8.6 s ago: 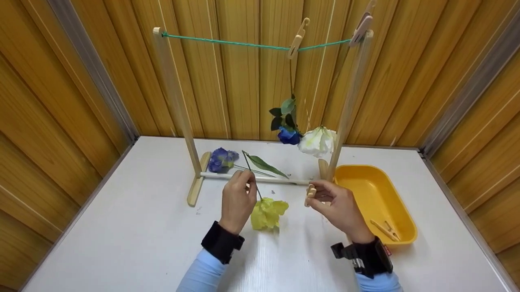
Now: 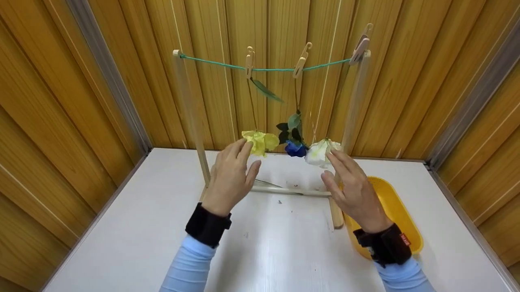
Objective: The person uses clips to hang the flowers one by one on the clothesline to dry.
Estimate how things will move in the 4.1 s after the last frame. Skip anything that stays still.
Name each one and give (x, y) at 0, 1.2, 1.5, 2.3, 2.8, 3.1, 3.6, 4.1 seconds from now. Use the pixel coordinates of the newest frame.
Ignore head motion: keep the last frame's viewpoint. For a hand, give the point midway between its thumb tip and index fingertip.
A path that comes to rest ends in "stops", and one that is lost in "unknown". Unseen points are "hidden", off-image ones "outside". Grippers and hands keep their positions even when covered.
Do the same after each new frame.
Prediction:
beige clothespin with hook: hidden (392, 240) (392, 240) hidden hidden hidden hidden (379, 233)
left hand: (260, 154) (289, 209) (292, 213) (306, 220) (324, 223) (333, 226) (344, 237) (347, 243)
right hand: (330, 168) (334, 210) (338, 211) (357, 211) (369, 212) (378, 219) (384, 232) (386, 244)

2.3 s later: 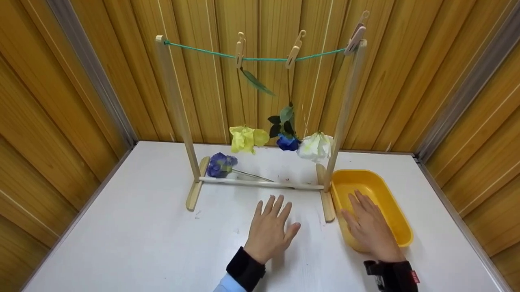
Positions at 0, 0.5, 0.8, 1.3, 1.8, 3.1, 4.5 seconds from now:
beige clothespin with hook: hidden hidden hidden hidden (371, 227) (347, 204) (307, 201)
left hand: (299, 215) (316, 217) (325, 221) (336, 231) (339, 238) (322, 219) (309, 212)
right hand: (349, 205) (361, 206) (369, 213) (375, 225) (377, 237) (344, 206) (309, 204)

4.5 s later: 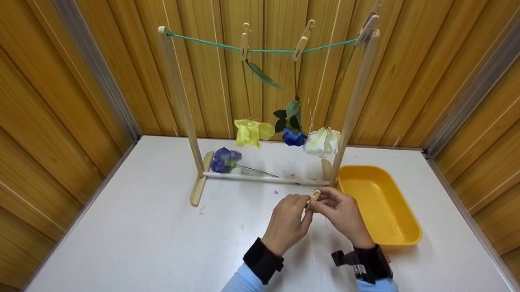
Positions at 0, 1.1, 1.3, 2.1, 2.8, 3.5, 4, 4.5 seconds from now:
beige clothespin with hook: (314, 198) (318, 200) (318, 200) (323, 198) (328, 197) stops
left hand: (315, 209) (286, 198) (277, 192) (262, 177) (265, 172) (268, 174) (267, 167) (274, 172)
right hand: (316, 201) (319, 201) (320, 201) (326, 198) (331, 197) (333, 196) stops

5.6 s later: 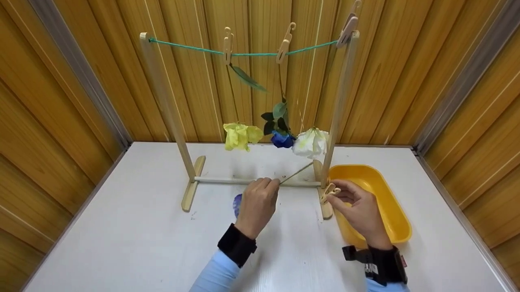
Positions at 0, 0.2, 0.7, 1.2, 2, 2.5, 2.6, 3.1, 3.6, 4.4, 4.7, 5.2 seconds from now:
purple artificial iris: (239, 204) (237, 208) (284, 222) (294, 238) (308, 229) (309, 229) (309, 229) (308, 227) (293, 219) (262, 216) (261, 216) (250, 215)
beige clothespin with hook: (328, 193) (328, 193) (326, 194) (328, 194) (327, 194) (328, 194) (328, 194) (326, 195) (325, 195) (318, 197) (316, 197) (309, 184)
left hand: (282, 189) (280, 190) (284, 191) (271, 200) (265, 221) (261, 222) (257, 221) (250, 219) (244, 200) (237, 182) (245, 182) (247, 173)
right hand: (333, 193) (333, 194) (332, 194) (332, 194) (332, 194) (332, 194) (331, 193) (330, 194) (329, 194) (321, 197) (319, 197) (312, 184)

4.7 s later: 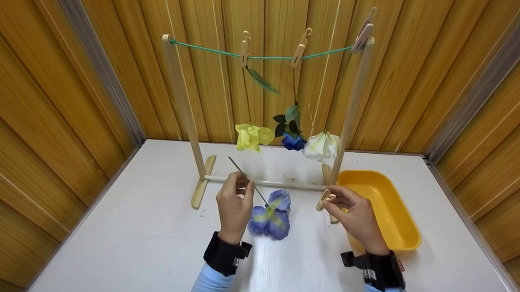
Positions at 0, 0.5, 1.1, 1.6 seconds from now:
purple artificial iris: (271, 215) (260, 213) (245, 205) (231, 190)
beige clothespin with hook: (325, 200) (319, 187) (304, 164) (290, 136)
left hand: (255, 182) (258, 173) (258, 162) (248, 142)
right hand: (328, 200) (322, 186) (307, 163) (293, 136)

